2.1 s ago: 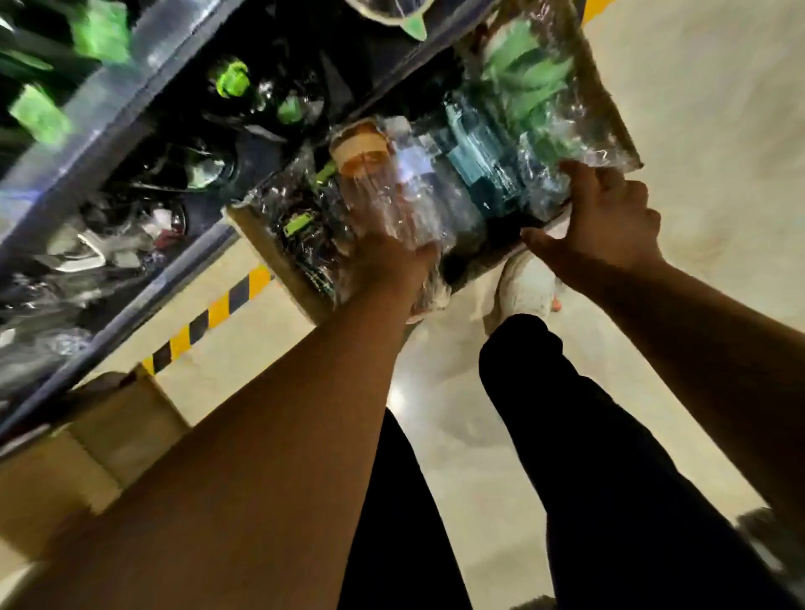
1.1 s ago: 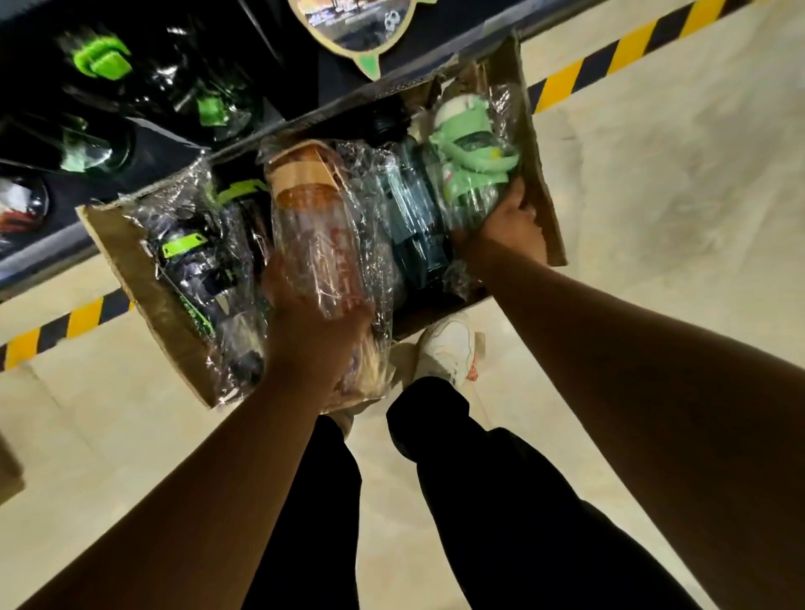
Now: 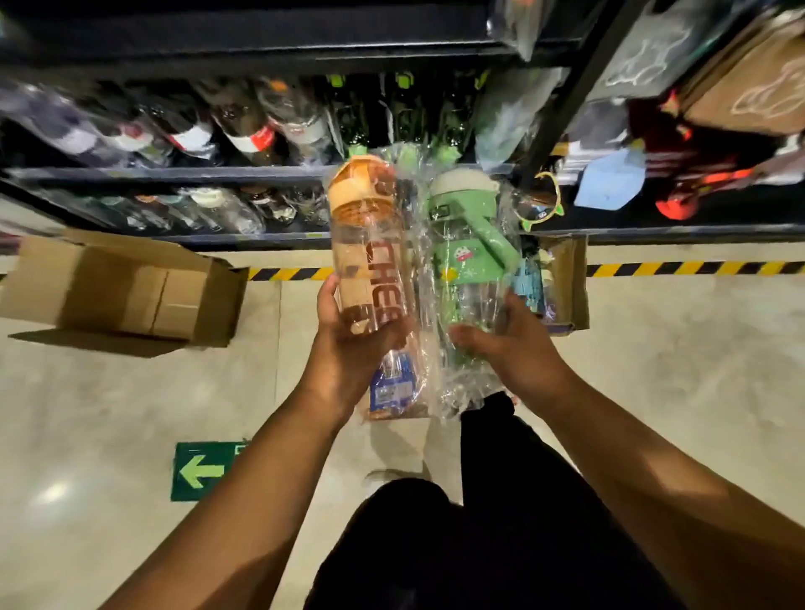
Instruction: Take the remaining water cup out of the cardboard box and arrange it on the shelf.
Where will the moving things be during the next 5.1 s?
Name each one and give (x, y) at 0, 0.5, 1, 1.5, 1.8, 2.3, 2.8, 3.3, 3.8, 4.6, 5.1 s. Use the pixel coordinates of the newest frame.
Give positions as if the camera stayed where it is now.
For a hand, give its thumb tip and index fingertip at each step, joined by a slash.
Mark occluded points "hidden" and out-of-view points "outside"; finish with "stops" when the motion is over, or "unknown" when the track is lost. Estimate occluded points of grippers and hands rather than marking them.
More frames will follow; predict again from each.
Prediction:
clear orange water bottle: (375, 283) outside outside outside outside outside outside outside outside outside outside
mint green bottle with handle: (468, 277) outside outside outside outside outside outside outside outside outside outside
left hand: (405, 328)/(358, 273) outside outside outside outside outside outside outside outside outside outside
right hand: (441, 326)/(465, 291) outside/(30, 278) outside outside outside outside outside outside outside/(48, 1) outside outside

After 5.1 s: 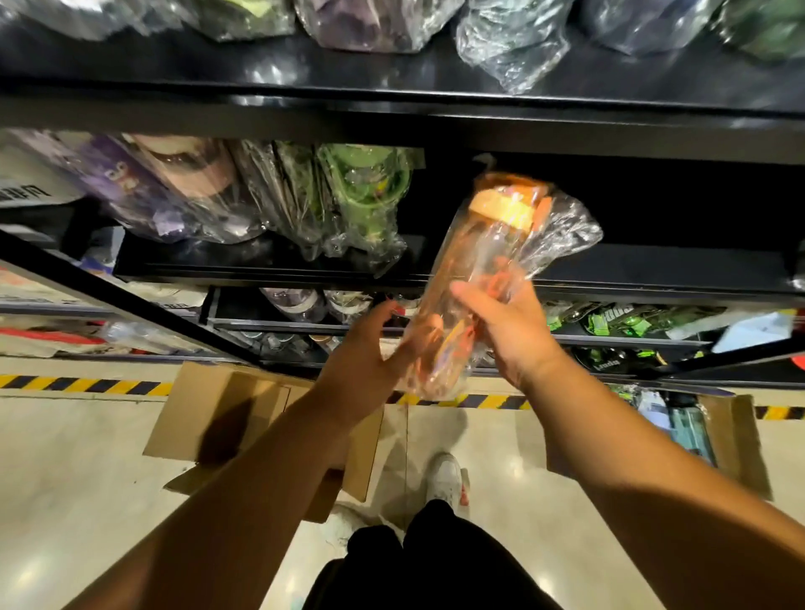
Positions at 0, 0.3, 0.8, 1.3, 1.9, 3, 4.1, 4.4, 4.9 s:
clear orange water bottle: (475, 283) (484, 234) (493, 209) (466, 195) (449, 191) stops
left hand: (432, 335)/(403, 298) (407, 322)/(384, 280) (405, 322)/(385, 277) (397, 327)/(375, 271) (391, 332)/(374, 274) outside/(794, 577) (769, 493)/(747, 448) (692, 472)/(672, 436) (692, 457)/(671, 438)
right hand: (447, 288)/(477, 264) (459, 229)/(502, 211) (453, 231)/(521, 203) (437, 245)/(470, 230) (419, 240)/(460, 229) outside outside (714, 457)/(733, 443) (695, 456)/(695, 448)

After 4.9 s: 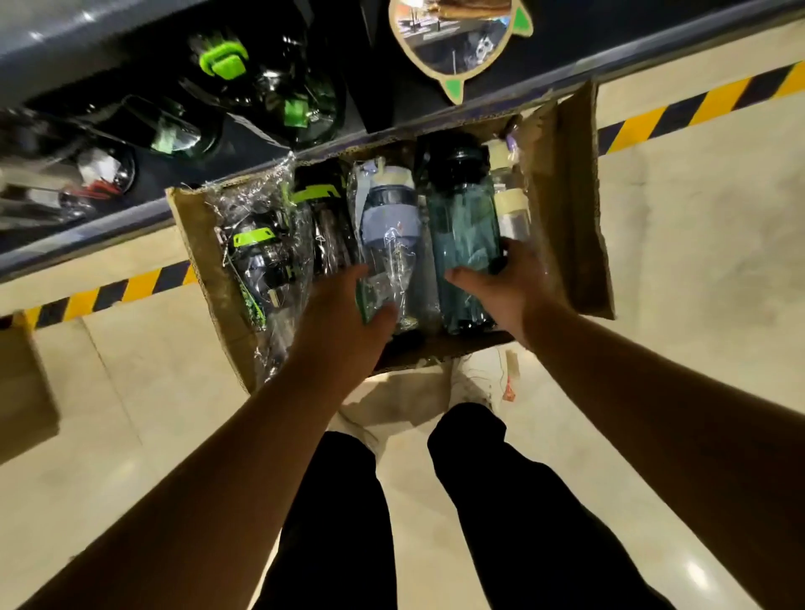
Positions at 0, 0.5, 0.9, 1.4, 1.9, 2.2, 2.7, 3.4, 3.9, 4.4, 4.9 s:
teal bottle with black lid: (462, 236) (342, 298) (262, 324) (25, 474) hidden hidden hidden hidden hidden hidden hidden
clear bottle with lavender band: (394, 245) (394, 245) (392, 244) (282, 386) hidden hidden hidden hidden hidden hidden hidden
left hand: (395, 300)/(370, 263) (360, 240)/(349, 264) (284, 292)/(267, 280) (34, 418)/(69, 378) unknown
right hand: (443, 279)/(471, 253) (359, 336)/(366, 296) (346, 273)/(429, 237) (251, 440)/(313, 414) unknown

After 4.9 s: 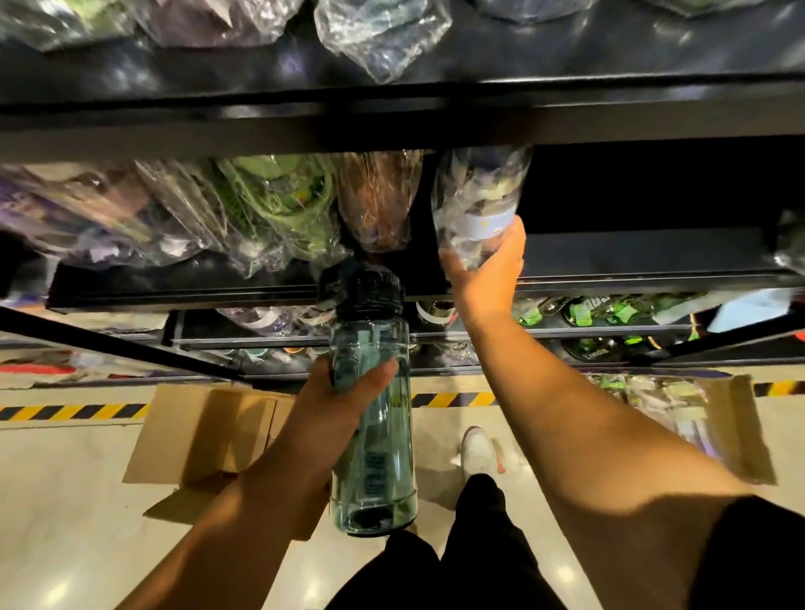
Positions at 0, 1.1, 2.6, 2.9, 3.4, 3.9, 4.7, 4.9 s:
teal bottle with black lid: (372, 400) (374, 381) (540, 202) (535, 196) (527, 193) stops
clear bottle with lavender band: (479, 208) (451, 193) stops
left hand: (392, 359)/(378, 352) (396, 340)/(375, 330) (432, 350)/(428, 282) (424, 360)/(429, 282) (433, 354)/(431, 283) (574, 460)/(571, 389) (734, 518)/(703, 460) (680, 486)/(657, 440)
right hand: (440, 245)/(498, 217) (447, 267)/(494, 241) (490, 246)/(551, 222) (488, 229)/(555, 215) (500, 284)/(541, 253) (655, 464)/(719, 441) (796, 526)/outside (714, 492)/(726, 468)

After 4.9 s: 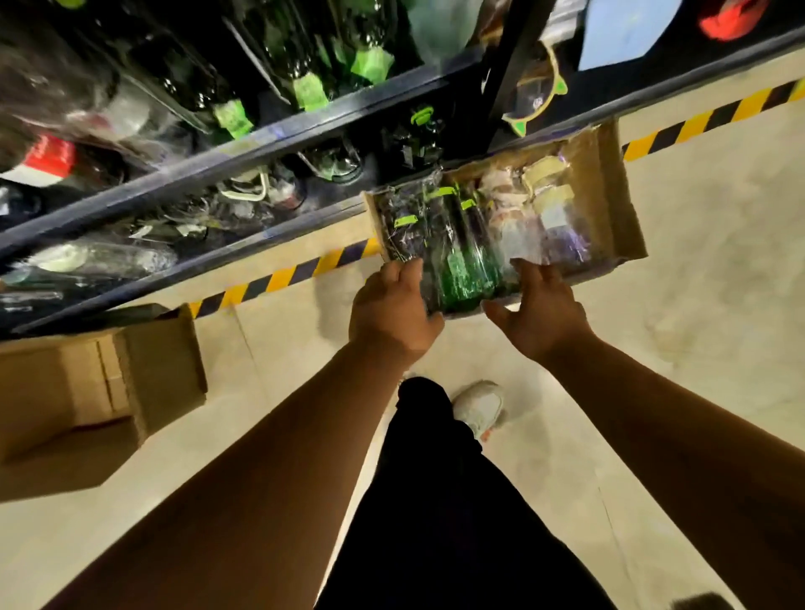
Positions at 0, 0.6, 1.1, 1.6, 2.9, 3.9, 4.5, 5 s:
black-to-green gradient bottle: (452, 249) (456, 243) (465, 245) (427, 257) (357, 281) outside outside outside
smoky black bottle with lime accents: (410, 245) (410, 245) (410, 245) hidden (412, 252) hidden hidden outside
left hand: (438, 309)/(412, 254) (425, 306)/(401, 279) (426, 252)/(435, 265) (428, 227)/(435, 240) (343, 255)/(346, 270) unknown
right hand: (484, 302)/(515, 261) (439, 277)/(469, 251) (451, 264)/(468, 255) (432, 286)/(436, 260) (393, 264)/(410, 264) unknown

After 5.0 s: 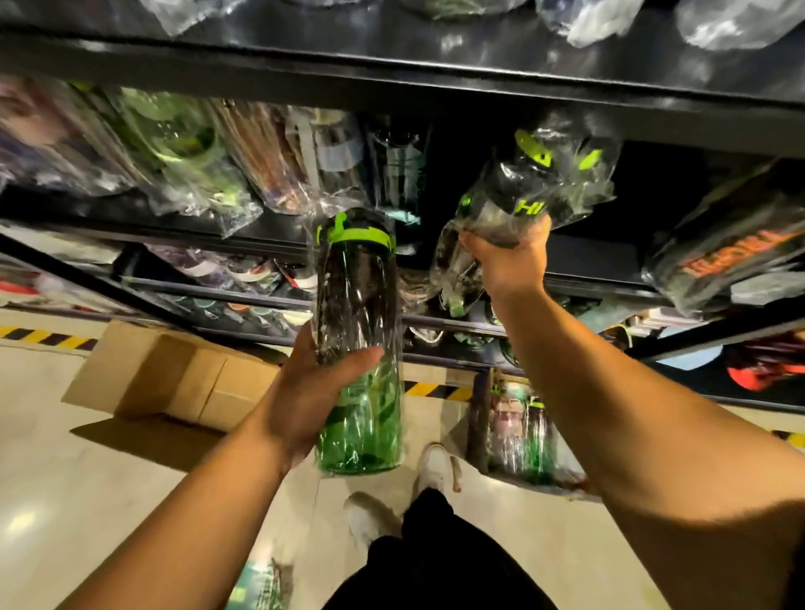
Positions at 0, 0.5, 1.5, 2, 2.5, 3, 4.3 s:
black-to-green gradient bottle: (358, 342) (359, 331) (402, 369) (515, 381) (592, 236) (586, 209) (546, 178)
smoky black bottle with lime accents: (503, 216) (479, 193) (474, 188) stops
left hand: (382, 352)/(366, 317) (389, 341)/(359, 313) (434, 397)/(387, 331) (494, 442)/(480, 340) (435, 344)/(421, 286) (437, 324)/(419, 269) (435, 325)/(424, 258)
right hand: (464, 241)/(513, 216) (444, 229)/(472, 216) (432, 347)/(420, 341) (488, 382)/(497, 356) (541, 249)/(580, 236) (545, 218)/(590, 210) (500, 233)/(536, 222)

